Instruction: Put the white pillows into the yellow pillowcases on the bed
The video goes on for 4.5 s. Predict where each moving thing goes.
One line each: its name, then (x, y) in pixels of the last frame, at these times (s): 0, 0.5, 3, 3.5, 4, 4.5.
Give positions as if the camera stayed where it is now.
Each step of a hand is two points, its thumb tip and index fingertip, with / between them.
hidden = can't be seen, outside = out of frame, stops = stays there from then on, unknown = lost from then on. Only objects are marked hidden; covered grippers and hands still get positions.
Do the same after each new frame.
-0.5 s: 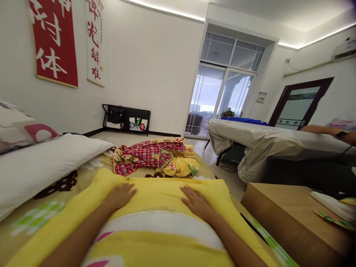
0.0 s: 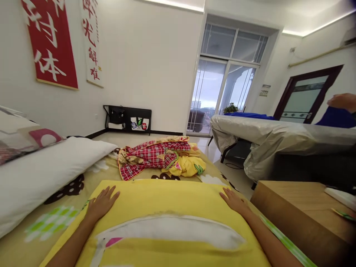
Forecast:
yellow pillowcase with white pillow inside: (164, 240) (159, 253) (171, 261) (169, 252) (181, 255) (186, 256)
left hand: (118, 195)/(116, 188) (87, 203)/(92, 202) outside/(171, 263) outside/(242, 262) (236, 261)/(236, 253) (233, 263)/outside

